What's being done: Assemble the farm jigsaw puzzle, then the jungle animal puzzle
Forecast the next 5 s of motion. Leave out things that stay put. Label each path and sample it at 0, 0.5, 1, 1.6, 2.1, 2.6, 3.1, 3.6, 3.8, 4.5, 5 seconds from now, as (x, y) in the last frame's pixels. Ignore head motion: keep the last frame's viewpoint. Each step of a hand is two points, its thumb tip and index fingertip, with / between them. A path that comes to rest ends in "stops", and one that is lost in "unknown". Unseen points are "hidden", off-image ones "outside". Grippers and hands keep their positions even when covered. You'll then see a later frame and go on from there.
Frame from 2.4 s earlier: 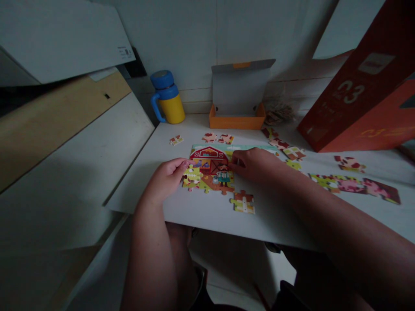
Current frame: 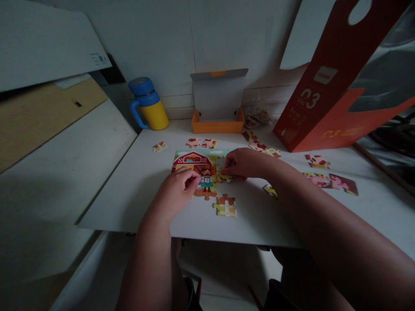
green puzzle piece with small animals: (224, 175) (224, 161) (222, 162) (222, 160) (222, 161) (222, 161) hidden hidden hidden hidden hidden
white fence puzzle piece: (159, 147) (159, 147) (159, 147) (159, 147) (159, 147) (159, 147) (159, 147) (161, 149) (161, 149) (186, 161) (195, 164)
left hand: (199, 179)/(201, 182) (198, 179)/(201, 182) (199, 179)/(201, 182) (198, 178)/(201, 182) (198, 179)/(201, 182) (198, 179)/(201, 181) (187, 175)/(189, 176) (163, 151)/(157, 152) (163, 153)/(156, 153) (190, 156)/(185, 155) (195, 157)/(195, 157)
right hand: (222, 174)/(230, 175) (224, 158)/(229, 159) (223, 160)/(227, 162) (216, 166)/(216, 158) (217, 167)/(217, 158) (217, 168)/(216, 160) (216, 167)/(217, 163) (215, 168)/(217, 163) (215, 167)/(217, 162) (216, 167)/(217, 161) (210, 162)/(211, 160)

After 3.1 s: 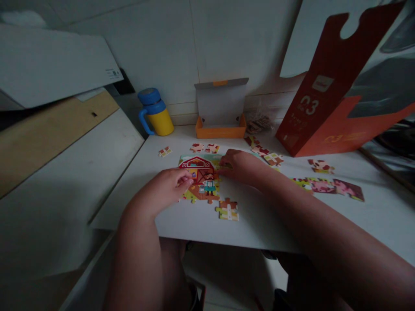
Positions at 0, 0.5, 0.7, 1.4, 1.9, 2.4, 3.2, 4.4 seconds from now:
white fence puzzle piece: (165, 152) (167, 153) (167, 154) (190, 165) (198, 168) (213, 181) (250, 212) (247, 216)
left hand: (191, 178)/(193, 179) (168, 156)/(163, 156) (169, 158)/(162, 157) (194, 160)/(190, 160) (199, 162)/(198, 161) (206, 167)/(206, 164) (205, 170)/(201, 171) (203, 173)/(200, 175)
right hand: (219, 171)/(221, 167) (218, 172)/(220, 167) (218, 171)/(221, 166) (219, 172)/(220, 165) (213, 167)/(214, 164) (214, 180)/(216, 178) (250, 214)/(250, 203) (247, 214)/(254, 205)

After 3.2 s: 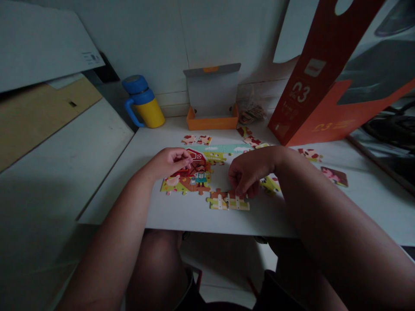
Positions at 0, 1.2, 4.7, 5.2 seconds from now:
brown and green path puzzle piece: (244, 132) (244, 132) (243, 129) (235, 142)
right hand: (239, 203)/(240, 193) (236, 203)/(243, 195) (240, 133)/(250, 132) (247, 126)/(252, 129)

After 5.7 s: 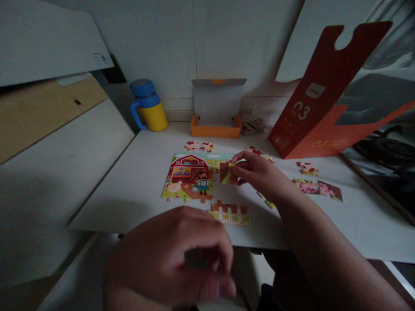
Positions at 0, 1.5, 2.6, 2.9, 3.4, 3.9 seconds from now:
brown and green path puzzle piece: (228, 173) (221, 192) (206, 189) (202, 208) (202, 213) (203, 216)
left hand: outside/(227, 293) (214, 220)/(208, 213) (206, 192)/(198, 184) (202, 202)/(200, 201) (202, 205)/(200, 205) (201, 210)/(198, 210)
right hand: (228, 169)/(231, 167) (223, 193)/(224, 191) (210, 195)/(211, 197) (211, 195)/(208, 194) (219, 206)/(220, 203) (227, 223)/(224, 208)

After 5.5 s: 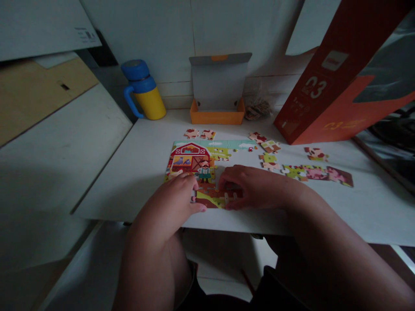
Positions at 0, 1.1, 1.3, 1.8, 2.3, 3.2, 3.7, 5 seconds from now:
left hand: (202, 206)/(197, 194) (202, 204)/(197, 193) (202, 204)/(201, 192) (203, 204)/(201, 192) (204, 203)/(199, 201) (206, 203)/(207, 197) (206, 203)/(210, 198) (206, 204)/(213, 197)
right hand: (229, 208)/(223, 194) (224, 206)/(221, 193) (223, 207)/(212, 193) (223, 206)/(211, 193) (223, 208)/(210, 192) (225, 206)/(221, 194) (222, 207)/(222, 194) (235, 206)/(229, 195)

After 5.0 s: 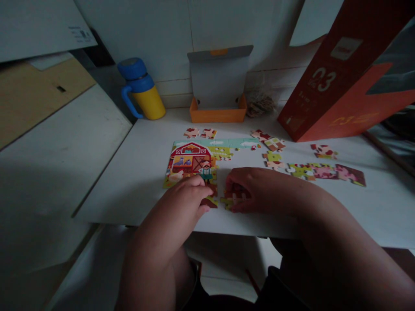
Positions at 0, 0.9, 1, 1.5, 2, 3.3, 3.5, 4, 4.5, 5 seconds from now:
white fence puzzle piece: (233, 200) (231, 198) (230, 198) (225, 198) stops
left hand: (208, 206)/(216, 199) (210, 205)/(210, 205) (210, 205)/(210, 205) (209, 205)/(210, 205) (214, 205)/(219, 208) (215, 205)/(221, 200) (214, 205)/(221, 201) (207, 201)/(222, 198) (212, 204)/(223, 195) (215, 235)/(220, 224)
right hand: (238, 208)/(231, 196) (236, 206)/(228, 193) (235, 207)/(227, 193) (227, 205)/(222, 191) (248, 200)/(243, 182) (256, 209)/(238, 195) (255, 207)/(237, 193) (248, 209)/(240, 210) (247, 220)/(238, 213) (281, 195)/(287, 188)

